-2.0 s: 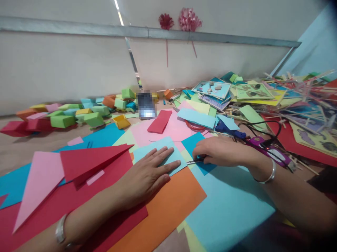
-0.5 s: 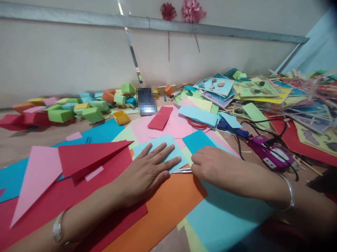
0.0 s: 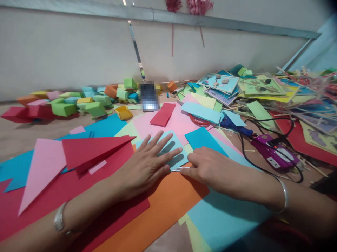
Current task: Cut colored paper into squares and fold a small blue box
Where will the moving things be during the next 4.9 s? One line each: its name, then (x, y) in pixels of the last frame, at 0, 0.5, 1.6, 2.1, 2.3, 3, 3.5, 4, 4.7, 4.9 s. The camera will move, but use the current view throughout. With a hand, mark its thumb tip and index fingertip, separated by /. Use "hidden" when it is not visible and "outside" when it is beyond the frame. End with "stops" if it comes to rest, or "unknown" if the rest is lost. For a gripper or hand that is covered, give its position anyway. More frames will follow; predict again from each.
metal scissors: (182, 169) (181, 170) (202, 139) hidden hidden hidden hidden hidden hidden hidden
creased red paper: (90, 151) (90, 151) (90, 151) (90, 151) (83, 150) (86, 133) (131, 105) (144, 128) (160, 121) (174, 113)
left hand: (170, 165)/(181, 150) (161, 176)/(172, 156) (154, 172)/(172, 151) (179, 175)/(178, 154) (181, 176)/(177, 155) (182, 175)/(176, 155) (165, 145)/(151, 131) unknown
right hand: (190, 173)/(189, 175) (189, 175)/(187, 176) (216, 145)/(205, 144) (133, 149)/(128, 144) (115, 150)/(111, 147) (101, 133)/(111, 137) (144, 119)/(162, 122) (161, 156)/(173, 149) (187, 125)/(190, 125) (199, 113)/(198, 117)

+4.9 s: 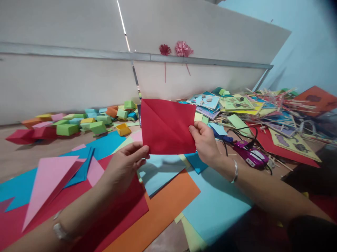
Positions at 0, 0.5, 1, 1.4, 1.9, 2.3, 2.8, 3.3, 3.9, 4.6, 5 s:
metal scissors: hidden hidden (193, 151) (190, 152) (189, 154) (190, 155) (178, 139) (173, 139) (176, 142) (185, 154) (192, 163)
creased red paper: (167, 127) (159, 153) (163, 157) stops
left hand: (153, 146)/(146, 148) (163, 170)/(172, 160) (164, 178)/(173, 162) (166, 184)/(175, 162) (166, 184)/(175, 162) (167, 184)/(176, 163) (168, 184)/(176, 164) (169, 184)/(177, 164) (168, 184)/(176, 164) (169, 182)/(177, 166) (168, 180)/(177, 168)
right hand: (187, 126)/(186, 129) (170, 144)/(168, 147) (203, 153)/(200, 155) (201, 152)/(200, 156) (200, 154)/(198, 158) (200, 151)/(199, 158) (190, 140)/(187, 143) (184, 139)/(180, 142) (185, 139)/(182, 143) unknown

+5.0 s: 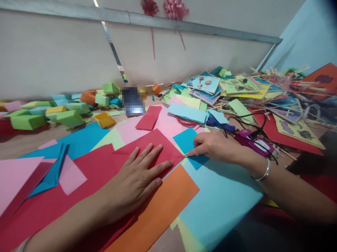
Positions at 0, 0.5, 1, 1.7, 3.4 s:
metal scissors: (189, 155) (188, 158) (181, 166) (173, 174) hidden
left hand: (162, 177)/(172, 162) (163, 176)/(173, 160) (163, 174)/(174, 159) (152, 183)/(163, 162) (159, 176)/(158, 164)
right hand: (197, 149)/(192, 156) (190, 154)/(203, 154) (184, 165)/(197, 165) (182, 173)/(180, 173) unknown

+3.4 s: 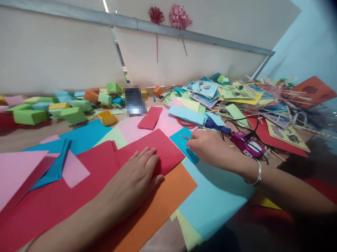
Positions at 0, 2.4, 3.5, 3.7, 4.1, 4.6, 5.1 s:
creased red paper: (155, 150) (147, 149) (114, 132) (122, 134) (137, 136) (148, 149) (168, 163)
light blue paper squares: hidden (192, 105) (171, 130) (160, 143) (174, 118) (161, 121) (144, 149)
left hand: (159, 173)/(158, 162) (158, 159)/(146, 171) (94, 130)/(75, 148) unknown

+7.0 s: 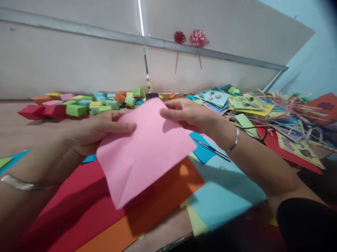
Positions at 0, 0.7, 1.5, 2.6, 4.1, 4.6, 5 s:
metal scissors: (212, 149) hidden hidden (182, 129) stops
creased pink paper: (143, 150) (173, 131) (166, 147) (168, 148) stops
right hand: (152, 126)/(159, 120) (191, 125)/(195, 121) (185, 146)/(186, 139) (191, 132)/(188, 134) (188, 132)/(188, 135) stops

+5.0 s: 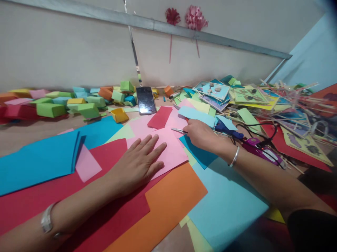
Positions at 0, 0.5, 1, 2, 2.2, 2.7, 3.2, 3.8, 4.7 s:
metal scissors: (180, 132) (180, 130) (180, 130) (181, 132) (184, 139) (194, 154) (190, 154) (185, 159) (182, 163)
creased pink paper: (165, 150) (164, 150) (161, 154) (162, 154) (162, 155) (156, 152) (150, 151) (150, 153) (152, 150)
left hand: (163, 161)/(164, 144) (169, 142)/(164, 145) (170, 139)/(164, 133) (170, 139)/(160, 118) (169, 138)/(162, 129) (172, 147)/(172, 136) (176, 152)/(179, 140) (175, 152)/(179, 140) (163, 171)/(173, 157)
right hand: (189, 133)/(188, 136) (189, 133)/(187, 135) (188, 133)/(186, 135) (192, 131)/(188, 135) (193, 136)/(189, 141) (202, 149)/(202, 154) (197, 150)/(196, 154) (195, 156)/(197, 160) (189, 165)/(191, 168)

